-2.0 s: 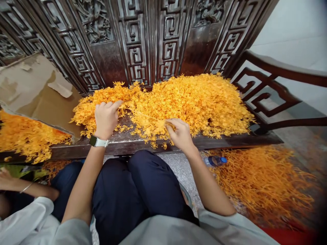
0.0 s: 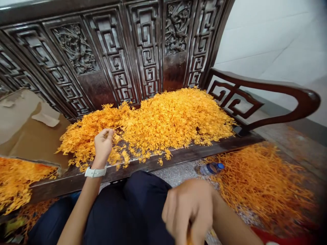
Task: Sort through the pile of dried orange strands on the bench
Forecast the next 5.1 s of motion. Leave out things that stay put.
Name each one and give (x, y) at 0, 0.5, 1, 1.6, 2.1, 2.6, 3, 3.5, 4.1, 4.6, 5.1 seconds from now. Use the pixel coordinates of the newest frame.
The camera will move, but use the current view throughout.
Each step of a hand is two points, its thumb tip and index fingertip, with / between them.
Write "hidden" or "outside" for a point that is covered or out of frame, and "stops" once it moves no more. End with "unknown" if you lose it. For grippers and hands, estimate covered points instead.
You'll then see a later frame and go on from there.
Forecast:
branching orange flower strand: (118, 143) (134, 147) (122, 149) (134, 150) (132, 146) (140, 148) (142, 152) (139, 149) (126, 147) (133, 148) (114, 145)
left hand: (113, 131)/(114, 135) (134, 135)/(134, 139) (117, 133)/(117, 138) (141, 140)/(137, 145) (130, 131)/(128, 138) (144, 144)/(136, 150) (143, 145)/(135, 152) (142, 144)/(136, 151) (125, 135)/(125, 143) (126, 132)/(131, 136) (108, 130)/(113, 138)
right hand: outside (151, 132)/(151, 132) (170, 227)/(159, 232) (140, 147)/(142, 153) (167, 131)/(155, 133) (151, 129)/(150, 133) (164, 127)/(165, 132) (163, 125)/(161, 124) (214, 159)/(194, 157) (140, 148)/(141, 147) (138, 169)/(144, 180)

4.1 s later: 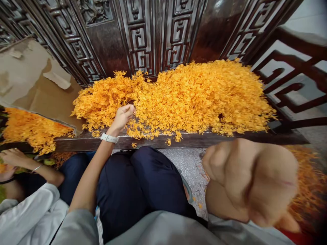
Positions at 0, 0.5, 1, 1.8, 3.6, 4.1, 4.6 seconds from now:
branching orange flower strand: (135, 119) (142, 121) (123, 115) (132, 121) (122, 116) (133, 124) (127, 115)
left hand: (136, 106)/(134, 115) (137, 102)/(142, 108) (117, 97)/(122, 108) (131, 101)/(133, 113) (113, 97)/(119, 107) (120, 94)/(125, 105) (117, 93)/(122, 103)
right hand: (257, 148)/(217, 142) (150, 122)/(151, 121) (146, 142)/(151, 153) (136, 138)/(142, 143) unknown

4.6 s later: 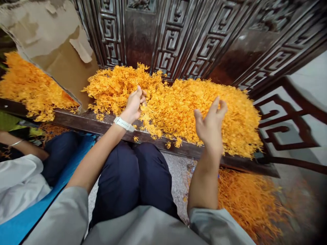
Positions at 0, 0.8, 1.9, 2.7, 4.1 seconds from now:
branching orange flower strand: (144, 109) (153, 118) (154, 113) (165, 128) (167, 119)
left hand: (143, 85)/(145, 96) (155, 105)/(151, 104) (159, 96)/(156, 103) (172, 117)/(168, 121) (169, 116)/(160, 121)
right hand: (195, 112)/(204, 102) (157, 126)/(159, 134) (161, 126)/(157, 130) (191, 141)/(184, 153) (175, 120)/(173, 118)

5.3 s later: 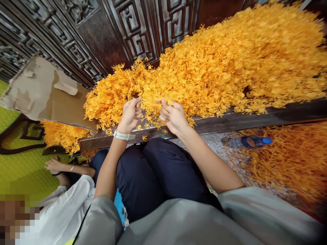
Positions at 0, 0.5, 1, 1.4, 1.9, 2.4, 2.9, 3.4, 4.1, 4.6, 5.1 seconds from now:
branching orange flower strand: (143, 102) (138, 100) (133, 108) (147, 114) (143, 116) (144, 117) (132, 106) (143, 99) (132, 104) (141, 103) (141, 106)
left hand: (143, 98)/(136, 109) (139, 90)/(131, 103) (128, 94)/(124, 106) (150, 104)/(138, 112) (143, 101)/(134, 108) (140, 97)/(131, 106) (123, 86)/(124, 101) (159, 105)/(140, 101) (136, 99)/(125, 103) (148, 102)/(133, 104) (145, 102)/(132, 103)
right hand: (160, 96)/(165, 105) (161, 115)/(162, 116) (178, 91)/(185, 78) (147, 103)/(149, 107) (155, 124)/(162, 137) (161, 133)/(167, 148) (164, 149)/(160, 157) (154, 104)/(154, 107) (149, 144)/(164, 148) (146, 107)/(150, 106) (163, 103)/(155, 104)

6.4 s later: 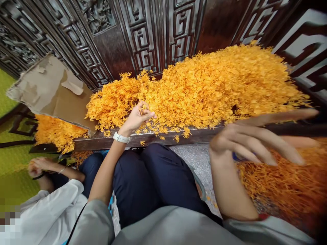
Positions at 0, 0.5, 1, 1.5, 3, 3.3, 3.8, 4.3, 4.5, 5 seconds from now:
branching orange flower strand: (148, 112) (160, 116) (158, 119) (149, 117) (143, 117) (136, 119) (142, 117) (138, 118) (140, 118) (136, 120)
left hand: (155, 115)/(147, 111) (157, 115)/(152, 122) (161, 116)/(156, 117) (154, 116)/(151, 117) (138, 102)/(142, 106) (130, 104)/(130, 113) (140, 101)/(145, 110) (132, 104)/(133, 111) (136, 104)/(136, 110) (132, 109)/(131, 113)
right hand: (227, 107)/(203, 120) (176, 122)/(179, 132) (174, 110)/(174, 114) (167, 133)/(174, 144) (145, 124)/(149, 120) (144, 173)/(144, 185) (146, 126)/(145, 119) (161, 137)/(151, 144) (148, 127)/(148, 115) (147, 174)/(146, 183)

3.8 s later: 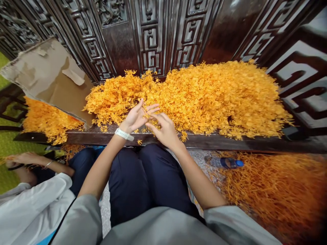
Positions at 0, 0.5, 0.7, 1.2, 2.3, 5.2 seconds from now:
branching orange flower strand: (146, 114) (140, 115) (143, 115) (138, 118) hidden hidden
left hand: (146, 98)/(149, 108) (135, 101)/(136, 108) (140, 101)/(140, 107) (134, 106)/(134, 109) (154, 128)/(159, 122) (144, 82)/(142, 82)
right hand: (148, 124)/(148, 117) (169, 135)/(157, 142) (151, 125)/(152, 113) (148, 171)/(147, 180) outside/(311, 118) (217, 81)/(218, 76)

